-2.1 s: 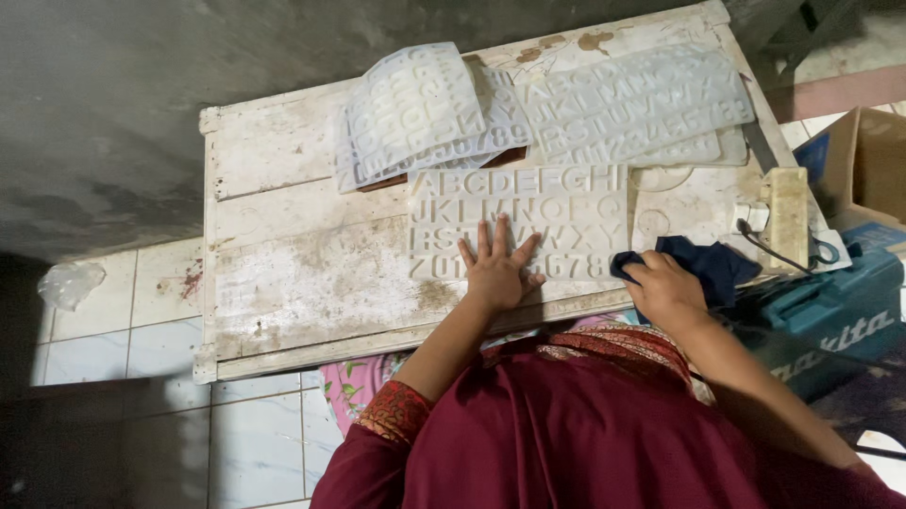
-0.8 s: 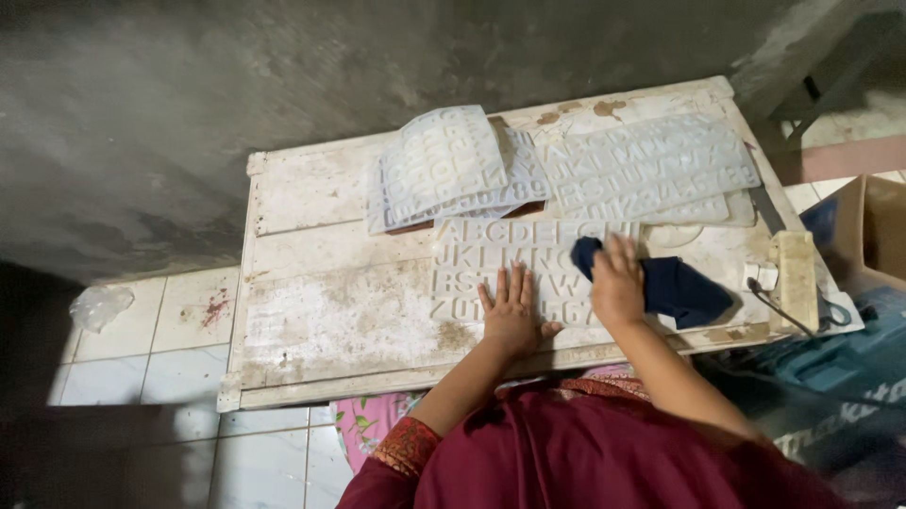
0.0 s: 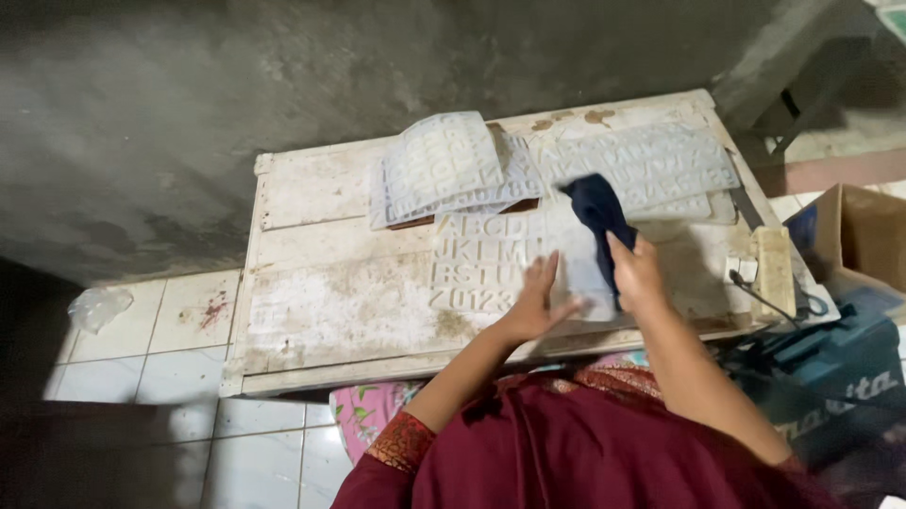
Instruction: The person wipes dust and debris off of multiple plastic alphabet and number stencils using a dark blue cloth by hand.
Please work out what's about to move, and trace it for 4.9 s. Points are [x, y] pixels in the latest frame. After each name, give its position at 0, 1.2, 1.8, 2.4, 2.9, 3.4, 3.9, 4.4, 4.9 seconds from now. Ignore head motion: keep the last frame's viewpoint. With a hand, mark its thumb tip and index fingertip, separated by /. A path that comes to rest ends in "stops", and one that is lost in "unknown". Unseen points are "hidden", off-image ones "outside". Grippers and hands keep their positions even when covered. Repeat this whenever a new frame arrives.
dark blue cloth: [602, 219] [517, 306] [531, 283] [541, 259] [461, 260] [567, 238] [592, 242] [586, 243] [616, 248]
long translucent alphabet stencil: [521, 263] [580, 297] [566, 283] [552, 284] [560, 283] [551, 286] stops
left hand: [584, 303]/[556, 248] [495, 279]/[482, 270] [483, 289]/[474, 265] [462, 306]/[440, 270] [513, 329]/[490, 306] [506, 325]/[484, 288] [537, 319]/[532, 273] [545, 317]/[536, 274] [546, 315]/[535, 273]
right hand: [611, 232]/[611, 237] [529, 310]/[519, 287] [531, 302]/[533, 275] [560, 266]/[566, 243] [462, 284]/[453, 261] [584, 248]/[581, 243] [575, 259]/[588, 236] [578, 252]/[574, 231] [626, 242]/[629, 233]

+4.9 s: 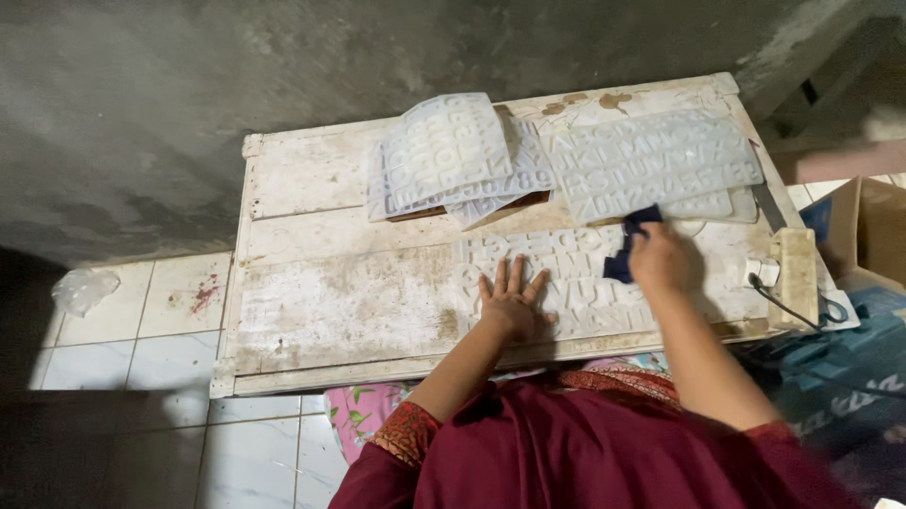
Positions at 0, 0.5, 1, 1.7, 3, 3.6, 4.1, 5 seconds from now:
dark blue cloth: [630, 246] [626, 252] [587, 249] [636, 265] [609, 237] [611, 256] [555, 223] [563, 266]
left hand: [556, 317]/[545, 272] [556, 317]/[545, 273] [567, 325]/[567, 278] [574, 327]/[567, 279] [547, 341]/[523, 265] [538, 343]/[519, 263] [536, 341]/[513, 262] [549, 303]/[519, 258]
right hand: [641, 240]/[645, 230] [637, 247]/[639, 245] [579, 270]/[578, 247] [637, 285]/[632, 273] [618, 250]/[618, 240] [621, 274]/[615, 265] [570, 236]/[560, 230] [581, 280]/[570, 235]

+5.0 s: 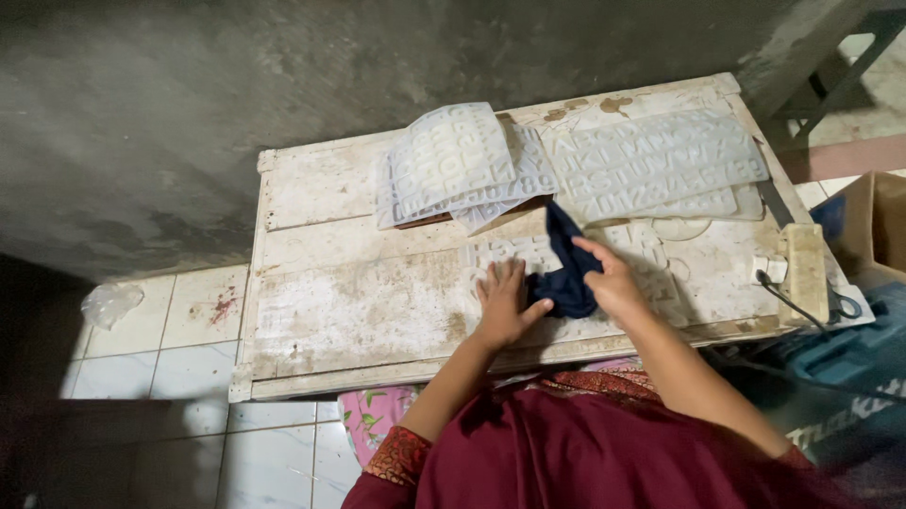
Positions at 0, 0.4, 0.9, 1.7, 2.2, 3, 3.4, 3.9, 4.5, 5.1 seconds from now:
dark blue cloth: [568, 269] [558, 263] [559, 261] [536, 278] [543, 270] [515, 272] [559, 259] [562, 268] [539, 266] [537, 274]
left hand: [555, 305]/[524, 262] [548, 272]/[551, 275] [551, 239]/[560, 252] [534, 324]/[499, 275] [532, 326]/[506, 275] [528, 326]/[495, 280] [533, 324]/[495, 277] [477, 275]/[452, 262] [474, 295]/[481, 264] [482, 303]/[485, 274]
right hand: [586, 282]/[573, 238] [562, 273]/[579, 260] [574, 257]/[581, 233] [519, 266]/[528, 268] [526, 269]/[525, 265] [489, 271]/[483, 267] [564, 258]/[558, 255] [562, 285]/[555, 275] [539, 268]/[531, 256] [536, 265]/[524, 248]

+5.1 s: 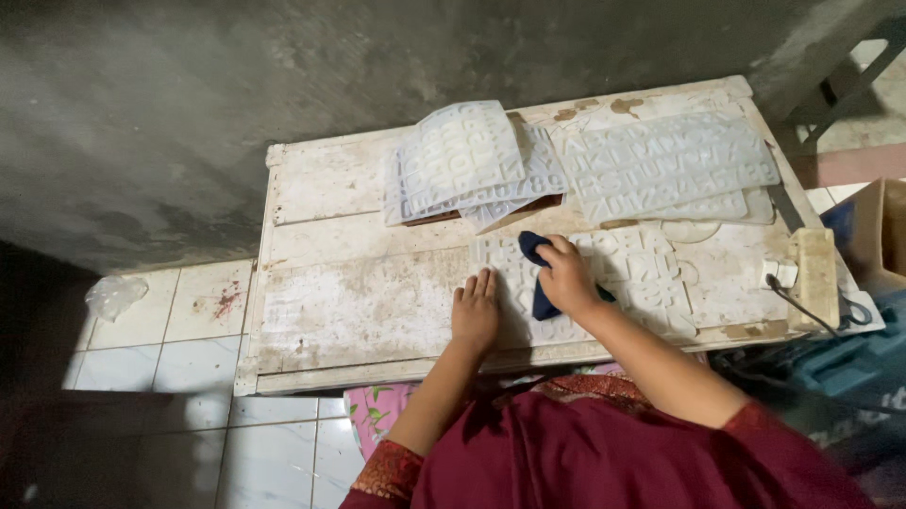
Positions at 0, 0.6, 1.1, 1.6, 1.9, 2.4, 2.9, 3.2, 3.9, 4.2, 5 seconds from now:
dark blue cloth: [546, 274] [553, 313] [542, 296] [556, 311] [517, 301] [520, 306] [541, 303] [545, 305] [592, 316] [557, 285] [563, 289]
left hand: [490, 302]/[494, 273] [489, 309]/[485, 273] [501, 324]/[484, 273] [487, 287]/[485, 275] [481, 287]/[488, 274] [482, 293]/[486, 274] [495, 320]/[482, 275] [506, 329]/[483, 273] [499, 332]/[481, 273] [502, 333]/[481, 273] [489, 324]/[482, 274]
right hand: [545, 265]/[534, 249] [544, 313]/[531, 313] [513, 298]/[513, 301] [534, 293]/[532, 271] [508, 315]/[502, 313] [520, 323]/[516, 328] [539, 317]/[536, 318] [554, 322]/[543, 320] [579, 306]/[568, 299] [557, 305]/[549, 304] [551, 300]/[548, 287]

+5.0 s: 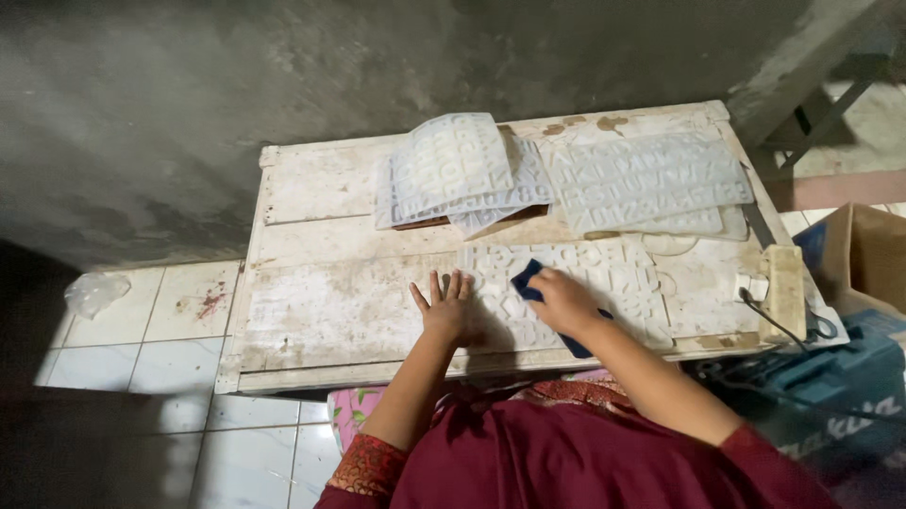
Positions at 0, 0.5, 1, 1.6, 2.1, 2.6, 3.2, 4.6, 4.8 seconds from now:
dark blue cloth: [545, 294] [520, 299] [545, 328] [520, 321] [571, 278] [634, 288] [629, 313] [670, 256] [629, 280]
long translucent alphabet stencil: [563, 296] [565, 298] [564, 296] [563, 296] [561, 295] [554, 300] [568, 305] [650, 187] [652, 184]
left hand: [472, 326]/[467, 277] [473, 338]/[470, 278] [479, 340]/[462, 283] [457, 325]/[466, 285] [483, 340]/[468, 287] [474, 285]/[438, 274] [526, 296]/[537, 295] [560, 239]/[579, 184] [548, 226]/[568, 184]
right hand: [533, 304]/[531, 292] [519, 315]/[506, 300] [559, 324]/[550, 333] [516, 293]/[496, 293] [582, 270]/[571, 268] [639, 300]/[636, 278] [628, 291]/[607, 253] [679, 237]/[698, 203] [627, 267]/[628, 246]

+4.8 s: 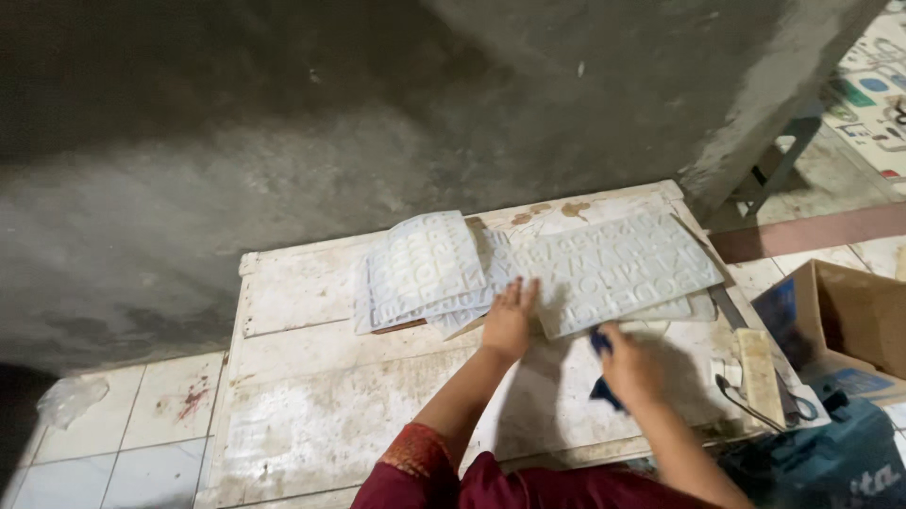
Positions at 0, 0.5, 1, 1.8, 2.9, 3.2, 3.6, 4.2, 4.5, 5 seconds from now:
dark blue cloth: [606, 370] [573, 361] [582, 377] [517, 366] [507, 357] [486, 337] [500, 347] [500, 345] [494, 342] [473, 341]
small translucent alphabet stencil: [428, 262] [422, 258] [472, 281] [514, 395] [512, 403] [511, 399] [514, 401] stops
left hand: [522, 320]/[536, 279] [455, 282]/[438, 256] [469, 344]/[475, 326] [525, 458]/[521, 428] [510, 404]/[487, 358] [504, 396]/[491, 365] [511, 408]/[487, 356] [510, 410]/[487, 356] [495, 405]/[481, 369] [505, 408]/[483, 377]
right hand: [602, 357]/[601, 335] [572, 383]/[571, 358] [581, 368]/[583, 355] [519, 389]/[499, 355] [484, 340]/[494, 338] [485, 352]/[479, 332] [496, 352]/[485, 339] [493, 349]/[487, 342] [491, 344]/[485, 338] [476, 352]/[474, 349]

